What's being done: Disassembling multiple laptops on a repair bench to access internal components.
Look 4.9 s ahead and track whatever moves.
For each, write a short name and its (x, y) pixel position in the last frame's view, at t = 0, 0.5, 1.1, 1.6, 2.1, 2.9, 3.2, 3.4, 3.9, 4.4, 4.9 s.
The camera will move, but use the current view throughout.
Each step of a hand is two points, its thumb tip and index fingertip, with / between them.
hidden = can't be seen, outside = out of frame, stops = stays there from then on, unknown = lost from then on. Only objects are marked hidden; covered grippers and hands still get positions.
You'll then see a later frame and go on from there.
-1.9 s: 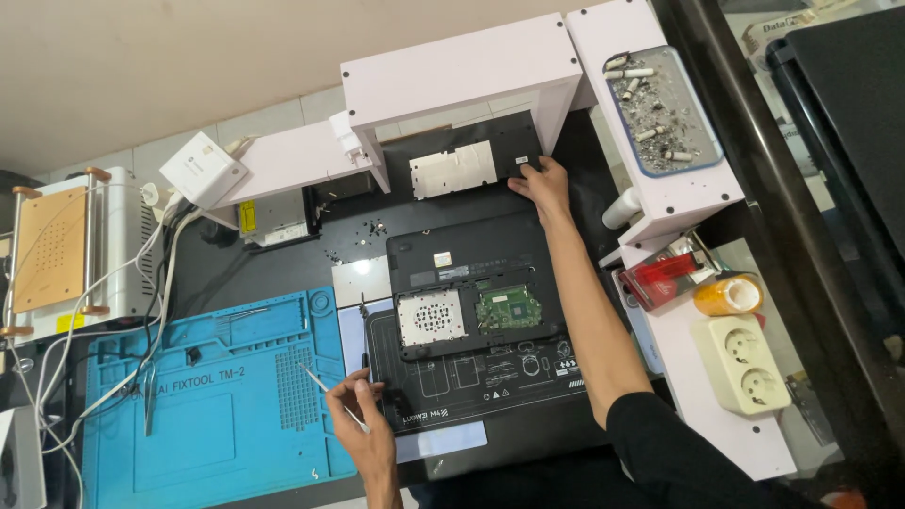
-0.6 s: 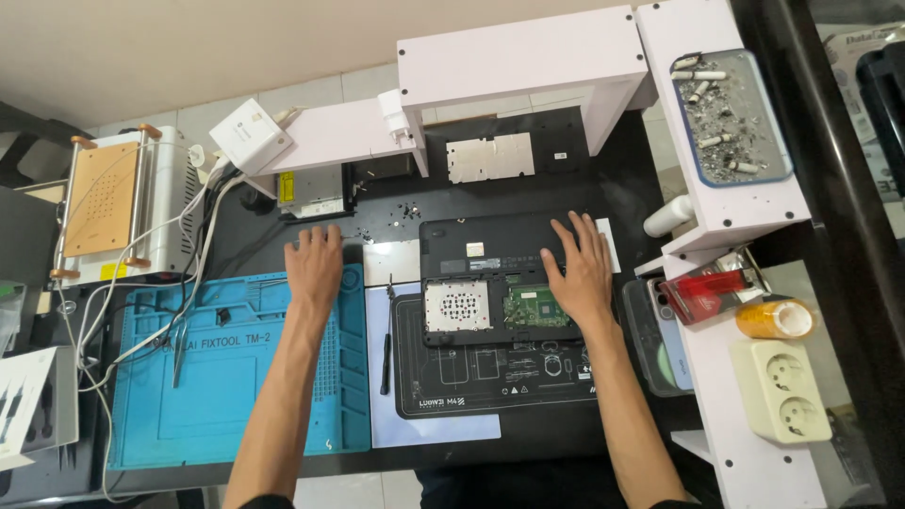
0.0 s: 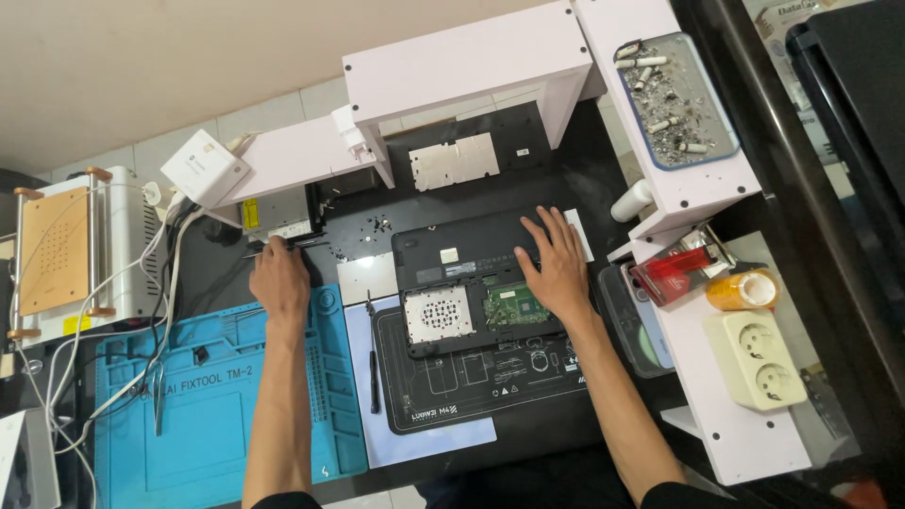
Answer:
black and red laptop: (478, 283) (478, 283) (478, 283) (478, 283) (478, 283) (486, 276) (486, 279) (486, 280) (487, 288) (486, 311) (478, 355)
black laptop bottom cover: (478, 279) (478, 279) (478, 279) (478, 279) (478, 279) (486, 273) (486, 276) (486, 278) (487, 288) (486, 311) (478, 355)
left hand: (297, 248)/(284, 247) (326, 248)/(317, 250) (435, 475)/(432, 469) (433, 488)/(430, 487) unknown
right hand: (518, 250)/(526, 218) (522, 249)/(526, 221) (562, 308)/(560, 291) (559, 324)/(556, 313) (559, 327)/(556, 316) (557, 293)/(590, 255) (561, 291)/(591, 260) (566, 286)/(590, 257) (579, 282)/(595, 262) (607, 307)/(594, 281) (577, 354)/(557, 341)

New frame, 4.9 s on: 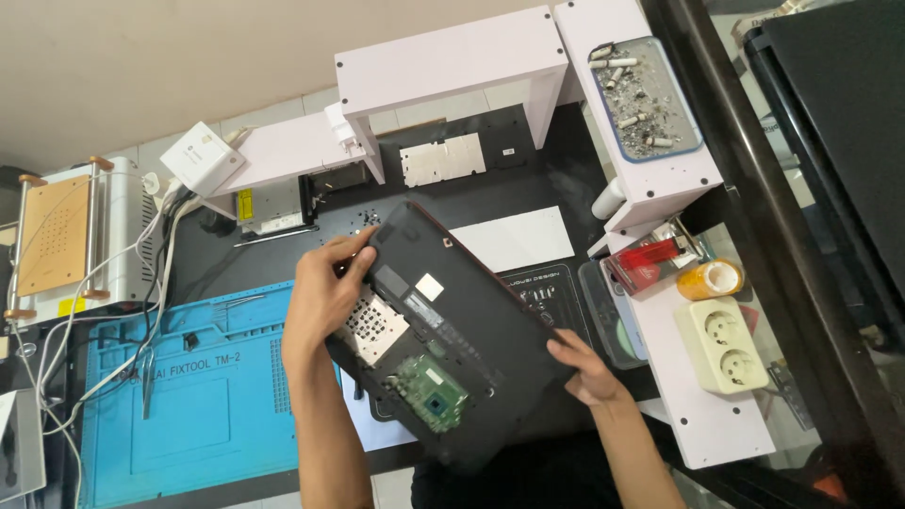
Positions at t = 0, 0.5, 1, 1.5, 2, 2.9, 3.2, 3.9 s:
black and red laptop: (460, 339) (452, 310) (477, 286) (475, 298) (472, 295) stops
black laptop bottom cover: (460, 339) (452, 310) (477, 286) (475, 298) (473, 295) stops
left hand: (365, 244)/(366, 221) (357, 265)/(334, 231) (421, 342)/(404, 329) (388, 295)/(388, 282) (401, 291)/(380, 277) (423, 285)/(385, 286) stops
right hand: (556, 342)/(538, 330) (503, 365)/(489, 340) (483, 362)/(477, 333) (496, 370)/(498, 378) (507, 336)/(519, 278) (554, 254)/(560, 256) (555, 255)/(560, 258) (552, 247)/(559, 250)

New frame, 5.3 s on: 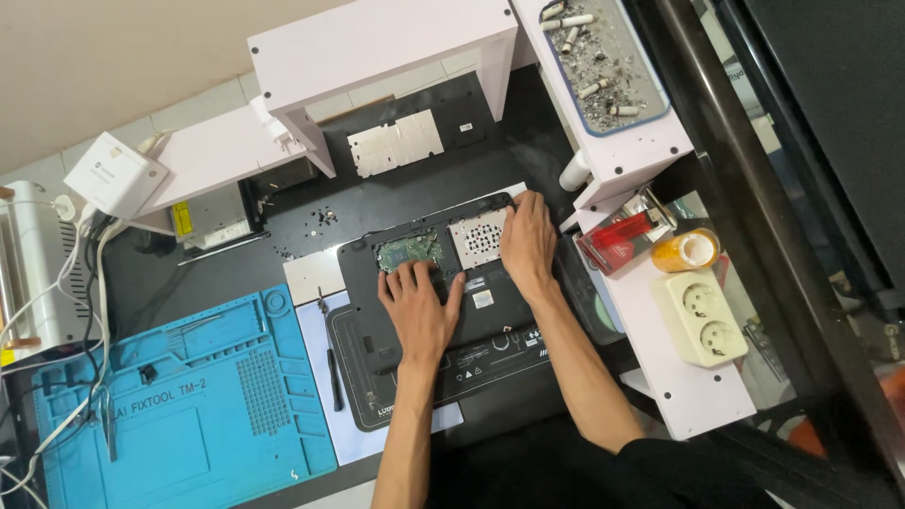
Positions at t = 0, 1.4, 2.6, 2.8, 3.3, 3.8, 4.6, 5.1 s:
left hand: (463, 277)/(431, 268) (526, 334)/(504, 256) (527, 327)/(509, 253) (524, 329)/(508, 253) (524, 334)/(512, 255) (519, 340)/(513, 258) (392, 310)/(345, 292) (367, 309)/(333, 298)
right hand: (509, 210)/(516, 203) (519, 220)/(529, 222) (514, 223)/(531, 209) (512, 221)/(529, 216) (510, 220)/(526, 221) (509, 220)/(522, 219) (506, 219)/(513, 218) (500, 253)/(502, 209)

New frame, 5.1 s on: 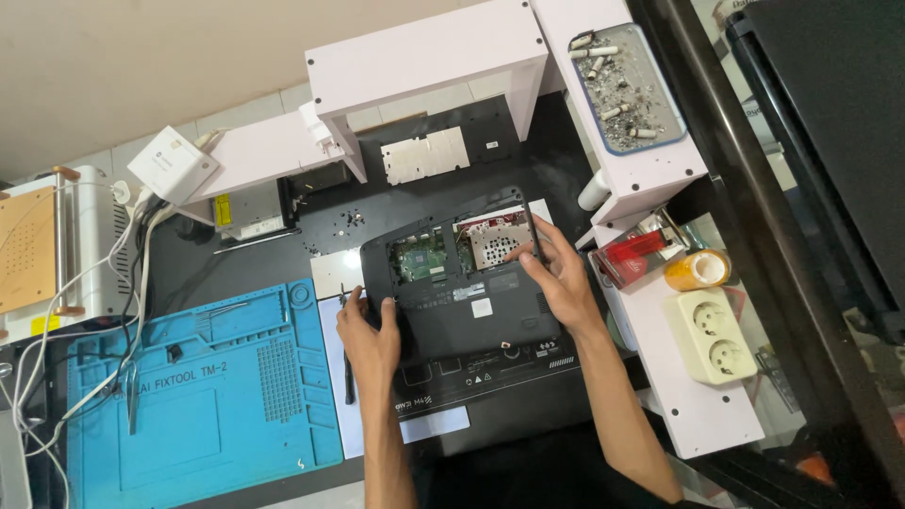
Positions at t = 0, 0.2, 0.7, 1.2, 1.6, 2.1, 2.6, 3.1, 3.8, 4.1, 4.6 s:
black laptop bottom cover: (455, 281) (446, 282) (421, 285) (400, 254) (438, 225) (448, 187) (449, 149) (443, 138) stops
left hand: (388, 302)/(358, 289) (381, 298)/(352, 286) (351, 297)/(341, 286) (269, 322)/(294, 287) (314, 289)/(325, 259) (338, 254)/(345, 238) (379, 226)/(365, 204) (380, 208)/(374, 197) (380, 204)/(375, 201) (375, 208)/(368, 197) (398, 311)/(387, 292)
right hand: (522, 257)/(526, 216) (508, 267)/(512, 214) (471, 287)/(469, 211) (527, 228)/(525, 180) (568, 230)/(546, 187) (543, 217)/(548, 168) (536, 165)/(535, 122) (533, 139)/(531, 115) (516, 171)/(530, 138) (532, 197)/(537, 174) (522, 280)/(529, 255)

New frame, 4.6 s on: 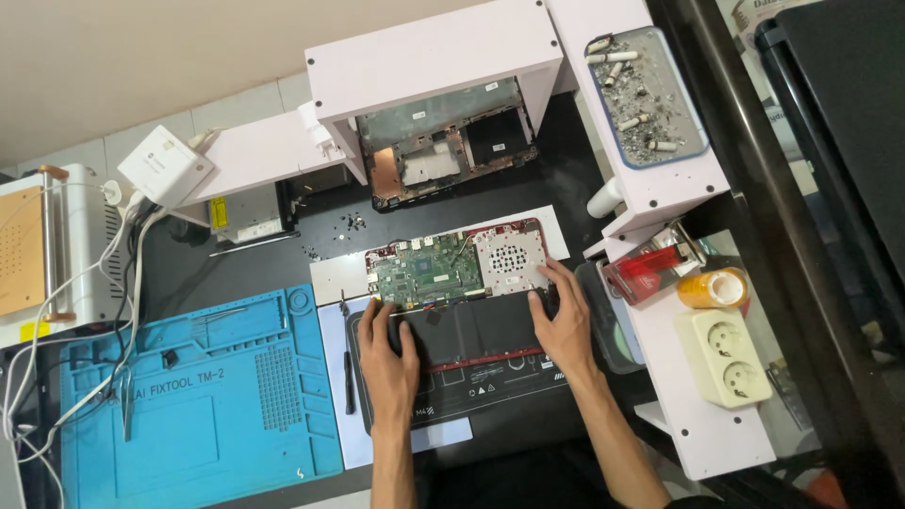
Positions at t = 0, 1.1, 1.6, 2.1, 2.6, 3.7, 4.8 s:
black screwdriver: (348, 366) (348, 366) (348, 366) (348, 366) (348, 366) (313, 350) (318, 296)
left hand: (403, 324)/(392, 304) (403, 337)/(391, 324) (399, 336)/(390, 321) (377, 339)/(376, 322) (375, 343)/(372, 328) (312, 352)/(304, 350) (318, 291)/(313, 293)
right hand: (532, 294)/(541, 267) (539, 303)/(535, 289) stops

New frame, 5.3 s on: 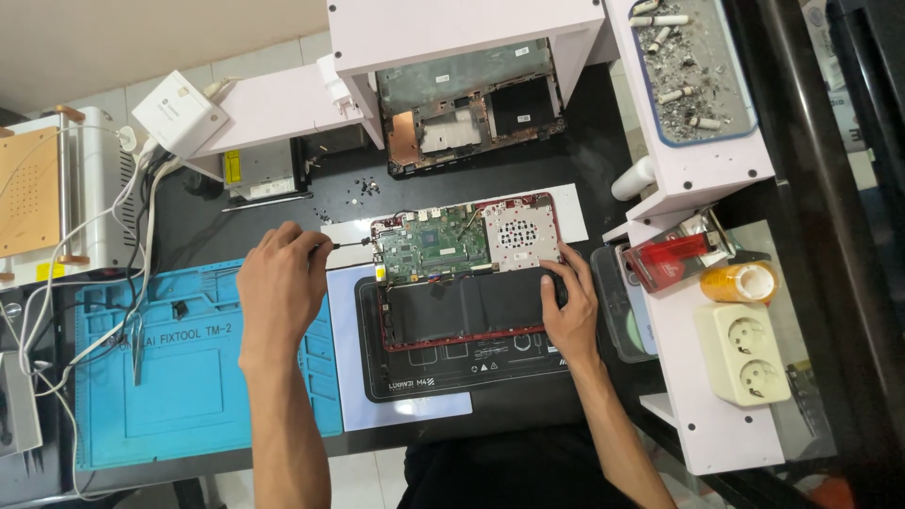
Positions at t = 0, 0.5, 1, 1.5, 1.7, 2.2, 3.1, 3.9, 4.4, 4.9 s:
black screwdriver: (327, 249) (338, 228) (353, 219) (354, 225) (359, 227) (362, 226) (359, 232) (341, 225) stops
left hand: (326, 245)/(322, 248) (340, 227)/(329, 223) (357, 213)/(343, 209) (348, 217)/(345, 205) (348, 213)/(346, 209) (344, 213)/(345, 199) (339, 212)/(347, 206) (334, 213)/(334, 204) (343, 222)/(329, 215) (331, 227)/(329, 211)

